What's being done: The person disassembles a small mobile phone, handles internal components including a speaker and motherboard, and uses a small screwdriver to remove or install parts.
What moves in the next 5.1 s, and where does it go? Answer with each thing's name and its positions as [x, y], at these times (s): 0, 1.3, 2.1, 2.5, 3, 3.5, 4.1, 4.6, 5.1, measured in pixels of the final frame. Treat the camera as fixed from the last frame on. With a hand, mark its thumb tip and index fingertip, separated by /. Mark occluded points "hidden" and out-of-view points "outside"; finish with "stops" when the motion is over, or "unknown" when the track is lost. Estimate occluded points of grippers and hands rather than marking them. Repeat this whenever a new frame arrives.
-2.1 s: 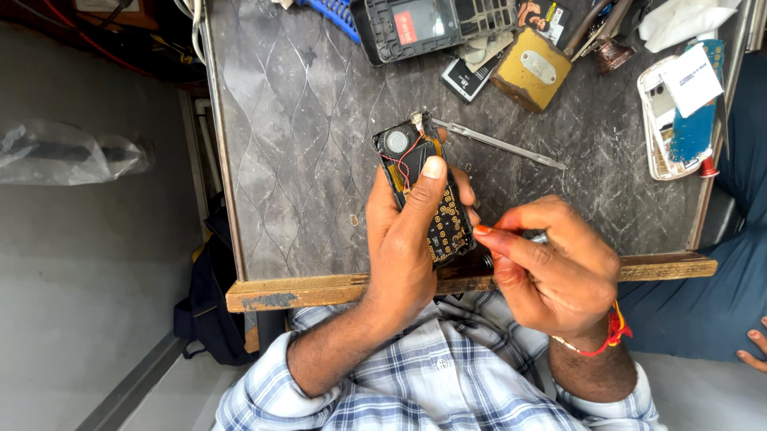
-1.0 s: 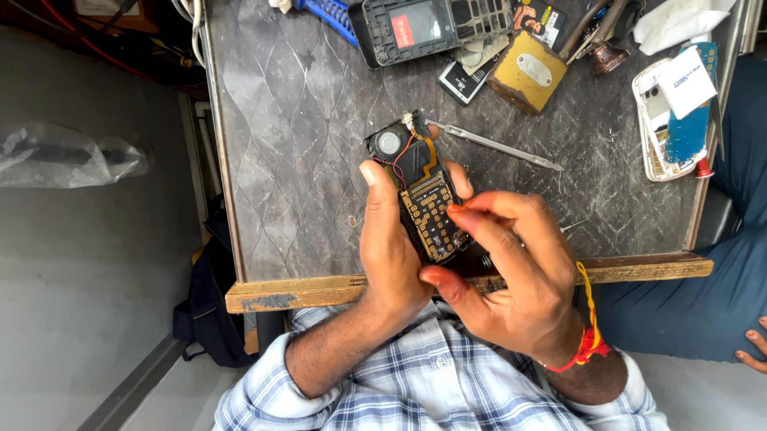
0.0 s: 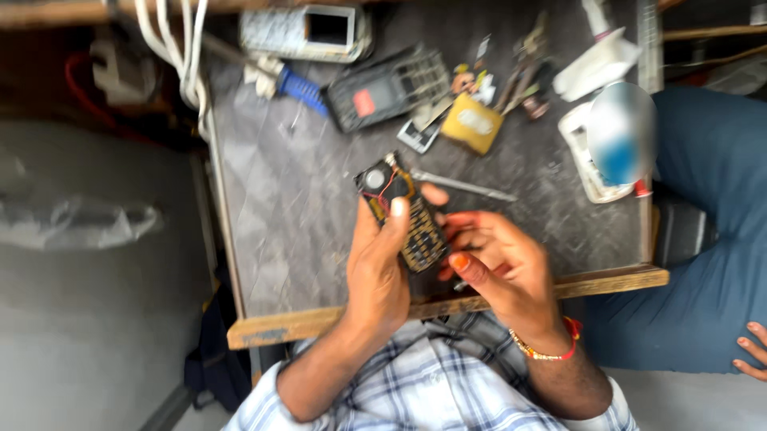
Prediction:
opened phone body with circuit board: [403, 213] [438, 147] [445, 148] [439, 142] [441, 138] [456, 141] [463, 143] [409, 118] [364, 207]
left hand: [394, 198]/[409, 176] [442, 146]/[450, 121] [468, 163]/[464, 130] [462, 157]/[454, 122] [477, 180]/[453, 121] [484, 183]/[472, 137] [483, 162]/[483, 128] [430, 135]/[420, 99] [383, 223]/[373, 192]
right hand: [452, 258]/[449, 218] [510, 197]/[507, 186] [485, 203]/[484, 186] [489, 202]/[495, 191] [494, 199]/[505, 185] [494, 199]/[511, 173] [520, 203]/[517, 182] [568, 172]/[567, 155] [480, 96]/[475, 8]

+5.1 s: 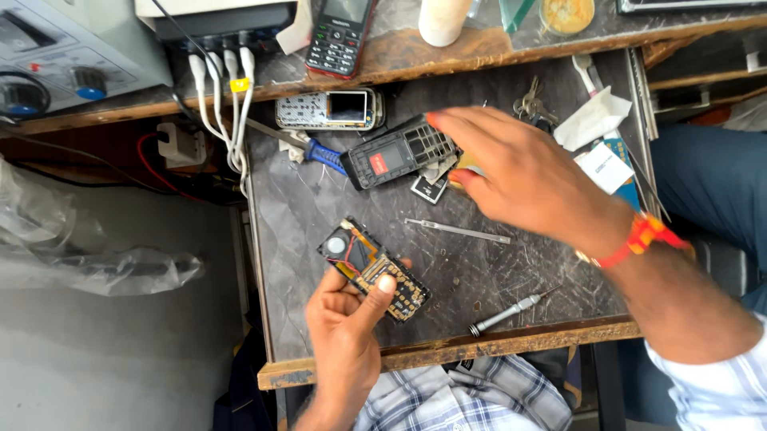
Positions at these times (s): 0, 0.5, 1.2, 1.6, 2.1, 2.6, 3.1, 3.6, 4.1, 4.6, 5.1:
opened phone body with circuit board: [373, 268] [371, 270] [369, 266] [362, 264] [346, 258] [376, 265] [378, 270] [384, 269] [380, 267] [384, 271] [386, 276]
black phone front cover: [404, 152] [403, 153] [450, 203] [429, 250] stops
left hand: [389, 281]/[380, 256] [385, 281]/[381, 257] [383, 276]/[378, 255] [377, 274]/[369, 255] [363, 270]/[355, 249] [392, 277]/[386, 255] [394, 285]/[388, 259] [381, 285]/[398, 268] [357, 279]/[389, 269] [394, 292]/[393, 261] [386, 290]/[397, 257]
right hand: [456, 178]/[440, 124] [434, 164]/[415, 97] [485, 229]/[534, 163] [526, 278]/[543, 261] [544, 273]/[538, 263] [526, 275]/[523, 268] [427, 319]/[430, 286] [411, 317]/[416, 277] [414, 313]/[420, 274] [417, 301]/[418, 271] [413, 317]/[385, 274]

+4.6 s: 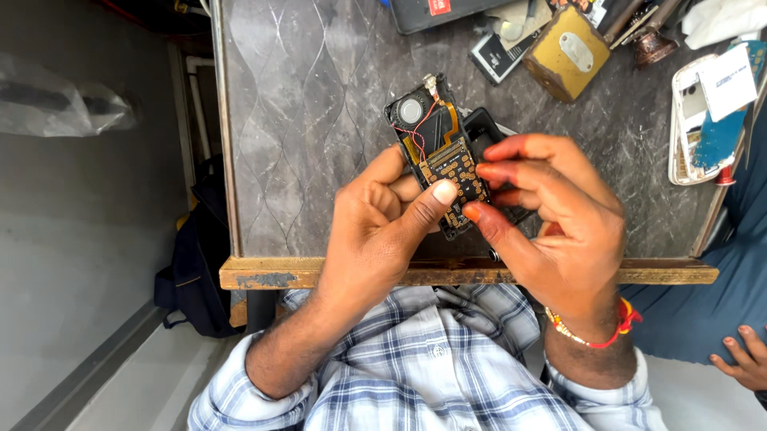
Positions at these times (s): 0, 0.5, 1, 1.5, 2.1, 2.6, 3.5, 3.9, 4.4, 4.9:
opened phone body with circuit board: [436, 154] [447, 163] [451, 167] [454, 175] [449, 176] [454, 160] [463, 171] [471, 176] [480, 182] [481, 177]
left hand: [448, 188]/[449, 144] [444, 183]/[460, 140] [418, 162]/[455, 159] [422, 167]/[451, 151] [419, 166]/[444, 152] [422, 160]/[451, 140] [460, 189]/[464, 146] [465, 195]/[467, 151] [471, 199]/[470, 160] [472, 205]/[460, 173]
right hand: [472, 206]/[489, 167] [469, 227]/[459, 159] [470, 228]/[465, 166] [468, 235]/[475, 188] [472, 234]/[483, 190] [515, 204]/[527, 154] [493, 190]/[503, 168] [541, 149]/[559, 110] [520, 141]/[538, 119] [522, 148]/[539, 129]

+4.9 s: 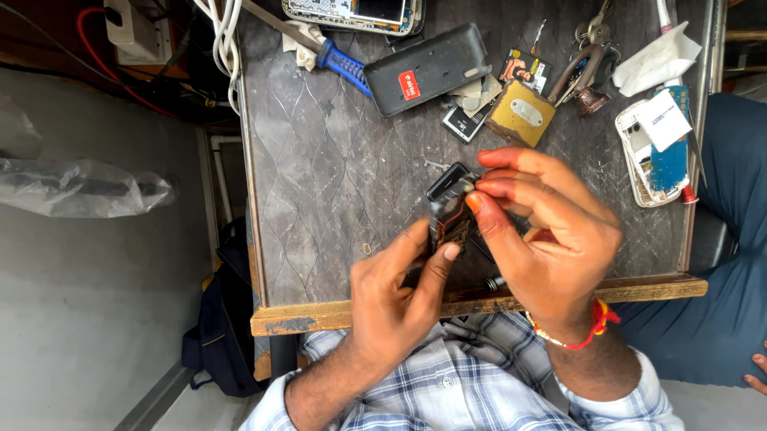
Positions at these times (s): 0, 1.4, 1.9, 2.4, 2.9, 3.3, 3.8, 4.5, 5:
opened phone body with circuit board: [453, 223] [466, 238] [470, 240] [469, 241] [414, 316] [384, 357] [454, 263] [477, 260] [474, 258]
left hand: [451, 247]/[438, 221] [465, 261]/[456, 230] [468, 261]/[463, 224] [452, 266]/[442, 238] [347, 379]/[341, 354] [392, 383]/[389, 354] [450, 278]/[447, 245] [472, 277]/[462, 251] [468, 276]/[464, 246]
right hand: [480, 197]/[490, 182] [496, 193]/[505, 178] [500, 200]/[505, 183] [500, 211]/[497, 192] [247, 388]/[230, 377] [389, 342]/[386, 331] [482, 219]/[495, 206] [513, 220]/[530, 205] [508, 213]/[519, 197]

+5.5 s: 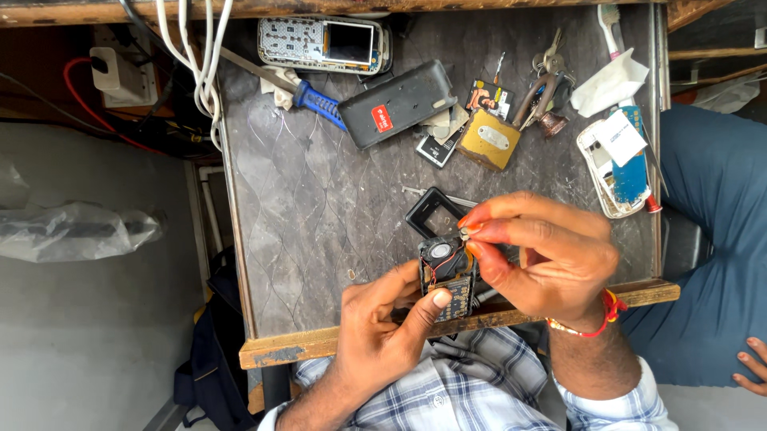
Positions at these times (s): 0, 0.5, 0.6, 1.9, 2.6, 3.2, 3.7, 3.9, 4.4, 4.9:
opened phone body with circuit board: [447, 277] [448, 275] [447, 275] [450, 275] [429, 266] [422, 270] [419, 269] [408, 255] [391, 247] [382, 249]
left hand: [446, 293]/[441, 263] [448, 291]/[441, 265] [448, 292]/[442, 260] [445, 291]/[438, 257] [458, 305]/[434, 241] [445, 286]/[430, 246] [442, 286]/[419, 229] [428, 267]/[410, 227] [369, 249]/[383, 221] [421, 269]/[380, 233]
right hand: [477, 240]/[483, 224] [484, 228]/[489, 217] [469, 237]/[480, 217] [477, 235]/[483, 209] [452, 224]/[459, 206] [442, 228]/[448, 212] [436, 229]/[443, 211] [457, 237]/[452, 201] [453, 269]/[436, 246] [448, 283]/[435, 251]

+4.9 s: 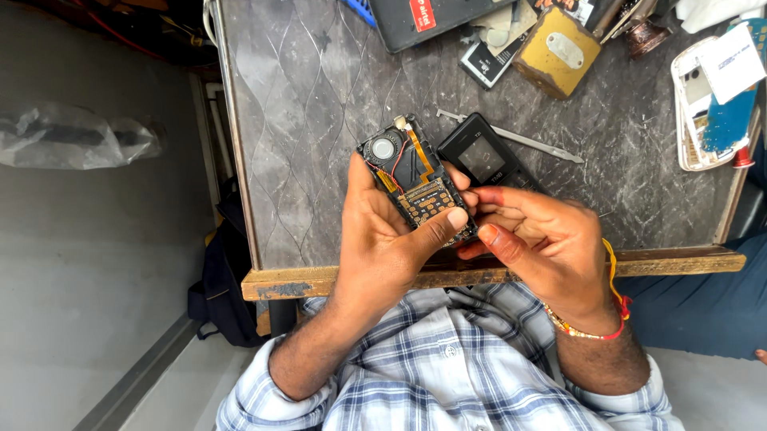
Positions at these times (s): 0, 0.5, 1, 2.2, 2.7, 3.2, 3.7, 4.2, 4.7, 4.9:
opened phone body with circuit board: [416, 183] [422, 191] [415, 193] [442, 206] [461, 207] [463, 205] [467, 210] [449, 175] stops
left hand: [461, 209]/[416, 163] [464, 210]/[434, 166] [453, 209]/[417, 149] [469, 224]/[437, 166] [481, 230]/[464, 198] [489, 233]/[472, 195] [495, 238]/[477, 197] [469, 222]/[436, 137] [459, 218]/[428, 137] [458, 216]/[433, 141]
right hand: [488, 229]/[476, 192] [482, 236]/[484, 195] [472, 239]/[488, 194] [484, 242]/[501, 200] [494, 239]/[513, 201] [501, 222]/[510, 188] [496, 219]/[503, 192] [498, 209]/[493, 186] [484, 231]/[486, 204] [484, 233]/[487, 207]

